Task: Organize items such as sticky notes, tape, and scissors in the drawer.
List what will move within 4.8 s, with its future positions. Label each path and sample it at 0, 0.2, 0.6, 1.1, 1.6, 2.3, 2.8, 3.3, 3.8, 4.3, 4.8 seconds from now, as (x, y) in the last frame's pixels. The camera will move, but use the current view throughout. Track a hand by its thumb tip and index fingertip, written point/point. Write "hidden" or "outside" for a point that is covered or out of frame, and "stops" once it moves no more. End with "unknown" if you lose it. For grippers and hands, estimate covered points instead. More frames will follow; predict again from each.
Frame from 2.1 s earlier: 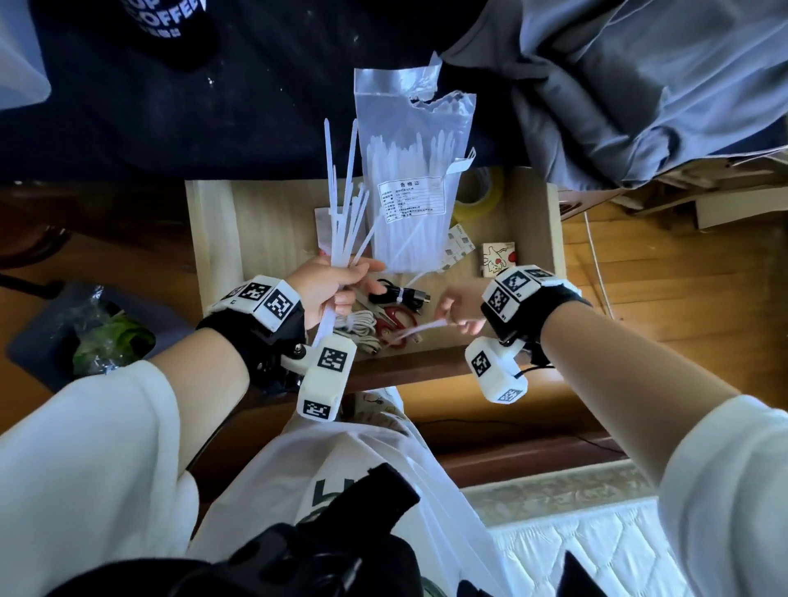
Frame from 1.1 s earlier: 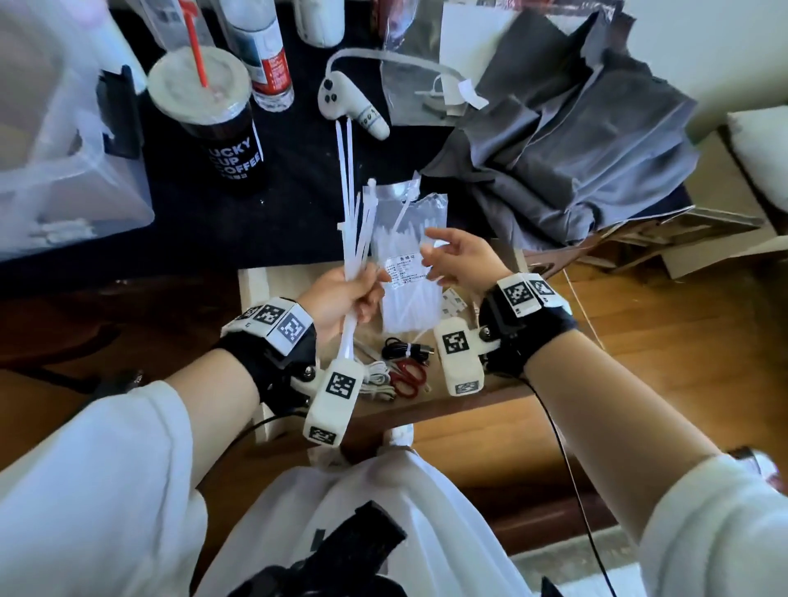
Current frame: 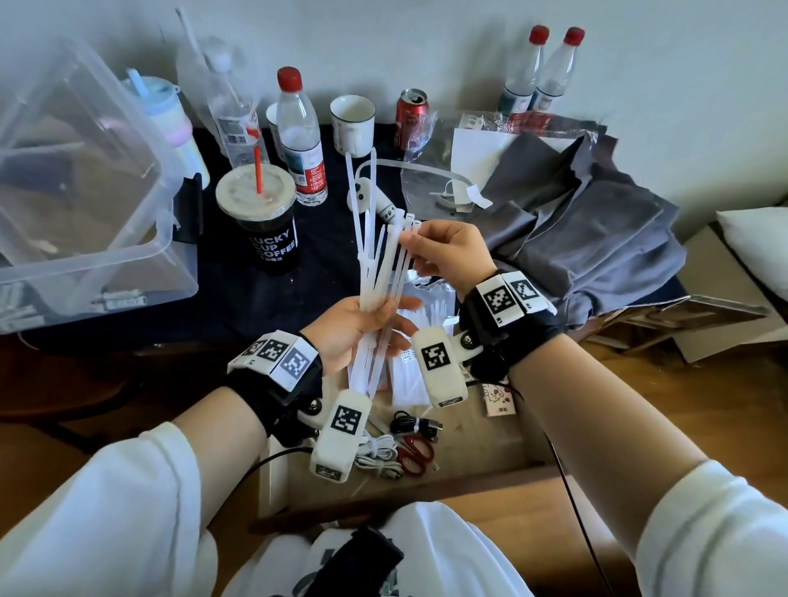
bunch of white zip ties: (376, 289) (375, 289) (377, 291) (386, 289) (389, 285) (372, 272) (363, 281) (378, 279) (380, 277) (371, 277) (354, 264)
left hand: (400, 300)/(417, 306) (398, 306)/(421, 312) (400, 304)/(426, 306) (414, 298)/(436, 303) (416, 299)/(436, 306) (384, 300)/(410, 313) (386, 288)/(403, 297) (403, 291)/(403, 297) (407, 291)/(402, 301) (393, 285)/(387, 295) (365, 245)/(377, 259)
right hand: (399, 235)/(406, 248) (396, 241)/(383, 250) (402, 245)/(409, 251) (413, 234)/(397, 247) (423, 221)/(406, 226) (447, 131)/(451, 144) (379, 334)/(368, 335) (388, 260)/(382, 233) (379, 253)/(383, 242) (445, 171)/(456, 175) (390, 277)/(408, 270)

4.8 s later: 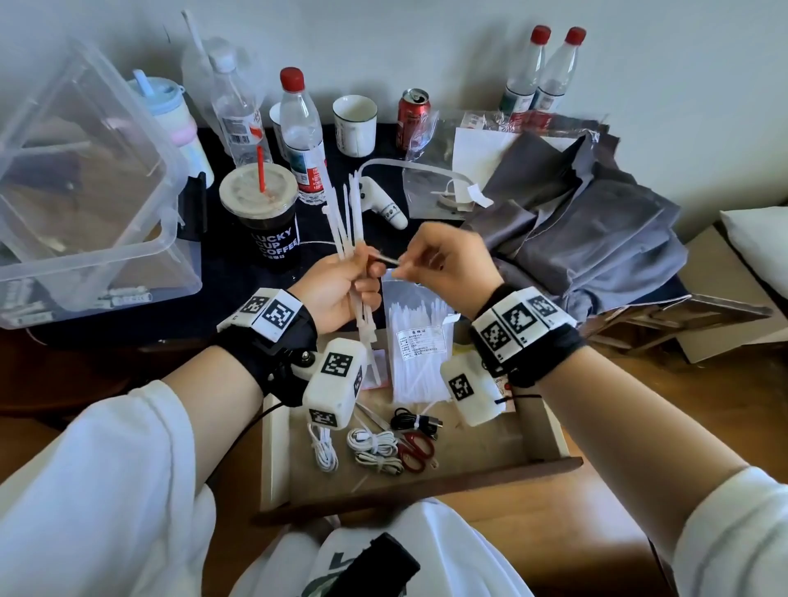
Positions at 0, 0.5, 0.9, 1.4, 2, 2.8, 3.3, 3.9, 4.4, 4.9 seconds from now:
bunch of white zip ties: (355, 261) (371, 262) (383, 270) (359, 275) (341, 245) (359, 237) (355, 215) (354, 238) (514, 220) (498, 252)
clear plastic bag of zip ties: (419, 336) (419, 336) (419, 336) (419, 336) (419, 336) (419, 336) (419, 336) (419, 336) (417, 324) (429, 323)
left hand: (366, 242)/(377, 256) (390, 270)/(396, 287) (398, 271)/(386, 294) (374, 273)/(371, 293) (356, 240)/(363, 260) (371, 261)/(363, 282) (321, 265)/(330, 254) (314, 291)/(319, 279) (400, 284)/(399, 280) (402, 269)/(417, 276)
right hand: (390, 273)/(408, 267) (372, 249)/(362, 229) (376, 238)/(388, 243) (476, 145)/(485, 152) (393, 253)/(413, 255) (330, 227)/(341, 255) (330, 216)/(347, 234) (331, 243)/(339, 254) (470, 222)/(469, 233) (461, 259)/(457, 258)

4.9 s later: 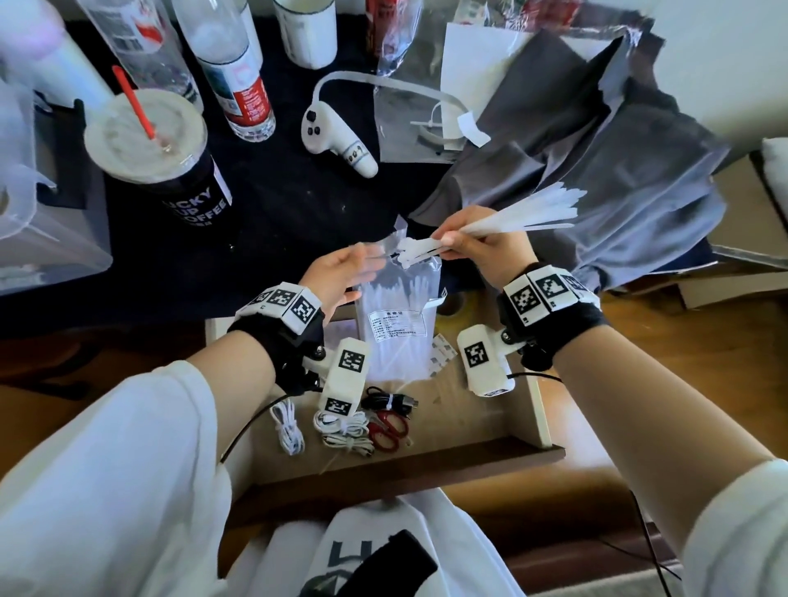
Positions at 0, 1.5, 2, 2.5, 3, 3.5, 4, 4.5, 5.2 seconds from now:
bunch of white zip ties: (489, 227) (475, 242) (479, 249) (482, 250) (461, 255) hidden hidden hidden hidden
clear plastic bag of zip ties: (399, 308) (402, 341) (409, 341) (416, 351) (413, 348) (397, 321) (404, 284) (430, 353) (497, 360)
left hand: (365, 241)/(385, 249) (390, 287)/(394, 283) (419, 318)/(369, 307) (414, 335)/(417, 351) (403, 323)/(407, 341) (386, 295)/(389, 312) (326, 322)/(323, 296) (409, 334)/(412, 334) (398, 404)/(404, 391)
right hand: (439, 235)/(433, 233) (435, 256)/(447, 274) (433, 265)/(444, 282) (445, 258)/(454, 275) (414, 287)/(434, 295) (403, 327)/(417, 269) (424, 278)/(430, 281) (444, 367)/(456, 351) (500, 371)/(497, 368)

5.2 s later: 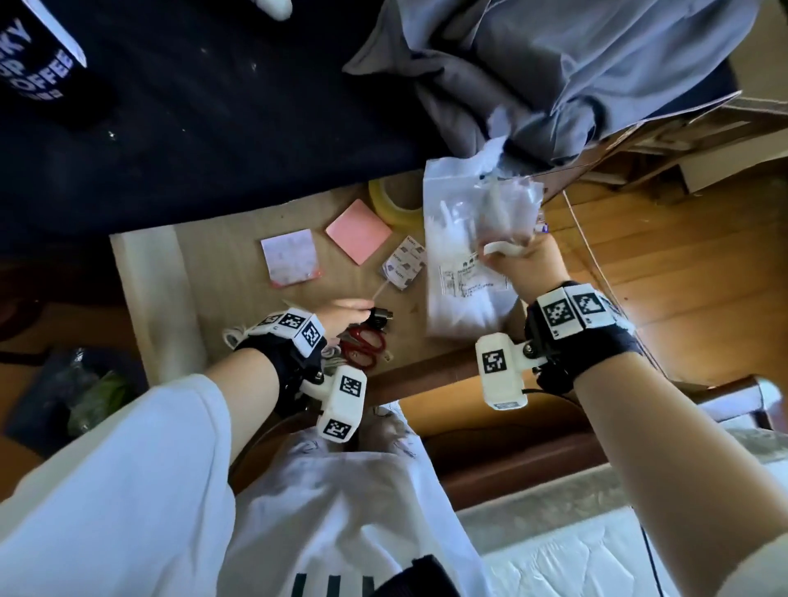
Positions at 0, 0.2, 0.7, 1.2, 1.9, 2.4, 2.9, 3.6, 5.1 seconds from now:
clear plastic bag of zip ties: (474, 249) (451, 258) (430, 254) (270, 268) (250, 292) (227, 291) (221, 296) (266, 300) (220, 324)
single white zip tie: hidden hidden hidden hidden (356, 249) (351, 225) (360, 236) (309, 235) hidden
pink sticky note pad: (358, 231) (358, 231) (358, 231) (344, 229) (385, 317) stops
left hand: (365, 314)/(373, 301) (355, 312)/(361, 301) (324, 300)/(330, 284) (272, 284)/(272, 284) (252, 301)/(253, 300) (234, 308)/(234, 303) (241, 313)/(235, 309) (272, 340)/(261, 309) (244, 348)/(227, 346)
right hand: (478, 258)/(473, 255) (456, 251)/(458, 256) (448, 257)/(453, 246) (309, 240)/(331, 208) (364, 241)/(365, 234) (371, 247)/(382, 243) (384, 251)/(365, 258) (373, 202)/(370, 208) (401, 434)/(384, 376)

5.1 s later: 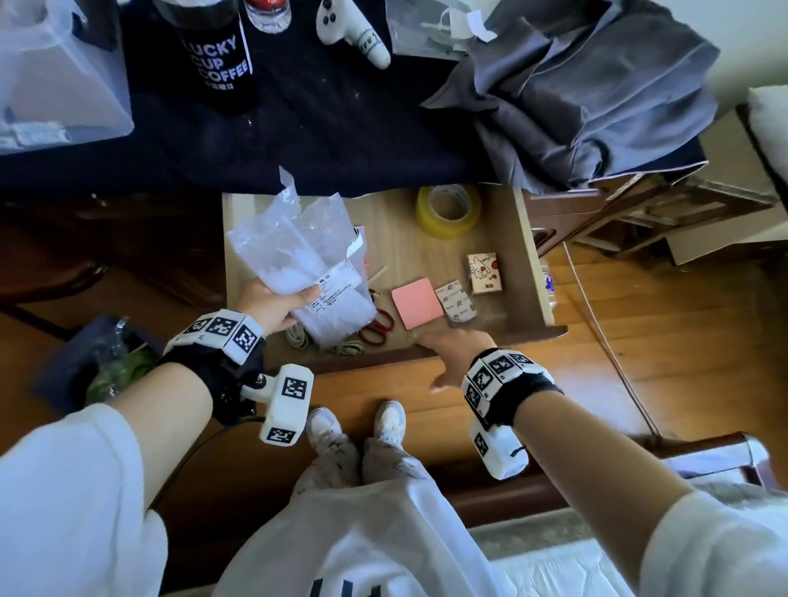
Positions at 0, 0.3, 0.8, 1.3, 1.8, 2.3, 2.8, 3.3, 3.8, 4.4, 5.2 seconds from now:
clear plastic bag of zip ties: (305, 265) (299, 272) (292, 287) (285, 303) (257, 290) (249, 295) (254, 295) (255, 305) (255, 299) (332, 270) (291, 250)
roll of yellowish tape: (448, 207) (448, 207) (448, 207) (448, 207) (448, 207) (448, 207) (448, 207) (448, 207) (448, 207) (448, 207) (438, 236)
wooden drawer: (388, 273) (388, 273) (388, 273) (388, 273) (386, 281) (382, 282) (385, 281) (388, 285) (387, 286) (406, 294) (384, 276)
left hand: (318, 288)/(306, 284) (314, 297)/(304, 288) (310, 319)/(292, 303) (301, 332)/(287, 315) (286, 306)/(243, 324) (270, 310)/(241, 338) (267, 310)/(236, 345) (268, 321)/(237, 351) (272, 313)/(225, 328) (341, 282)/(314, 299) (289, 270)/(281, 275)
right hand: (431, 387)/(418, 342) (441, 357)/(430, 345) (456, 345)/(447, 345) (448, 359)/(436, 360) (449, 362)/(439, 358) (510, 316)/(543, 277) (527, 321)/(532, 316) (535, 327)/(537, 320) (526, 323)/(538, 306) (497, 328)/(505, 305) (424, 277)/(423, 244)

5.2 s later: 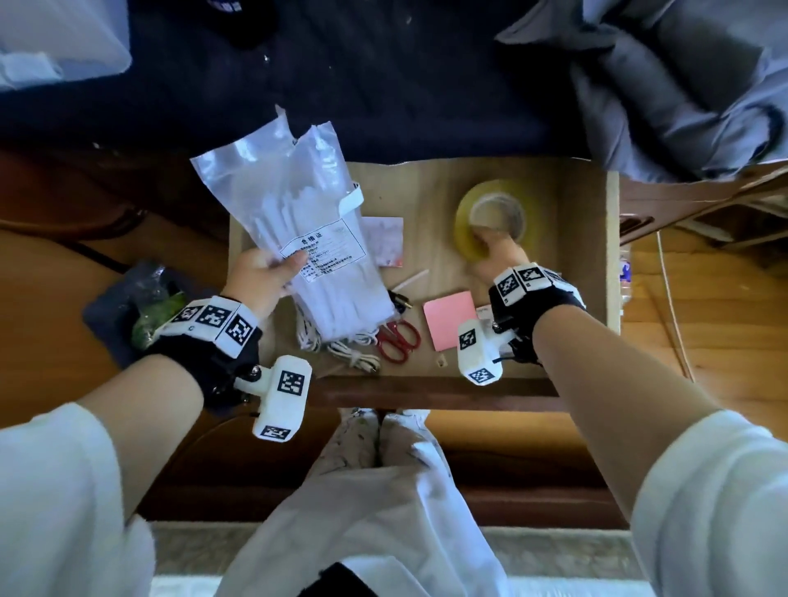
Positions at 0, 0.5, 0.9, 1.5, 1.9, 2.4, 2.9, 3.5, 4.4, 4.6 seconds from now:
clear plastic bag of zip ties: (308, 228) (355, 173) (436, 155) (500, 167) (513, 179) (494, 241) (486, 238) stops
roll of yellowish tape: (494, 220) (424, 284) stops
small cartoon-printed box: (541, 292) (541, 292) (541, 292) (541, 292) (541, 292) (538, 315) (536, 342) (528, 338) (318, 222) (321, 216)
lavender patterned sticky note pad: (382, 241) (382, 241) (382, 241) (382, 241) (382, 241) (382, 241) (382, 241) (382, 241) (382, 241) (364, 243)
left hand: (304, 252)/(295, 255) (357, 196)/(352, 205) (469, 225)/(461, 203) (490, 153)/(485, 153) (475, 165)/(492, 162) (399, 284)/(407, 262) (429, 283)/(443, 284) (373, 293)/(385, 290) (343, 267)/(349, 257) (350, 257)/(348, 249)
right hand: (468, 271)/(473, 228) (419, 252)/(425, 209) (503, 217)/(498, 222) (539, 194)/(534, 184) (527, 213)/(523, 209) (522, 265)/(530, 264) (533, 334)/(542, 335) (530, 323)/(540, 317) (459, 324)/(450, 317) (454, 326)/(458, 327)

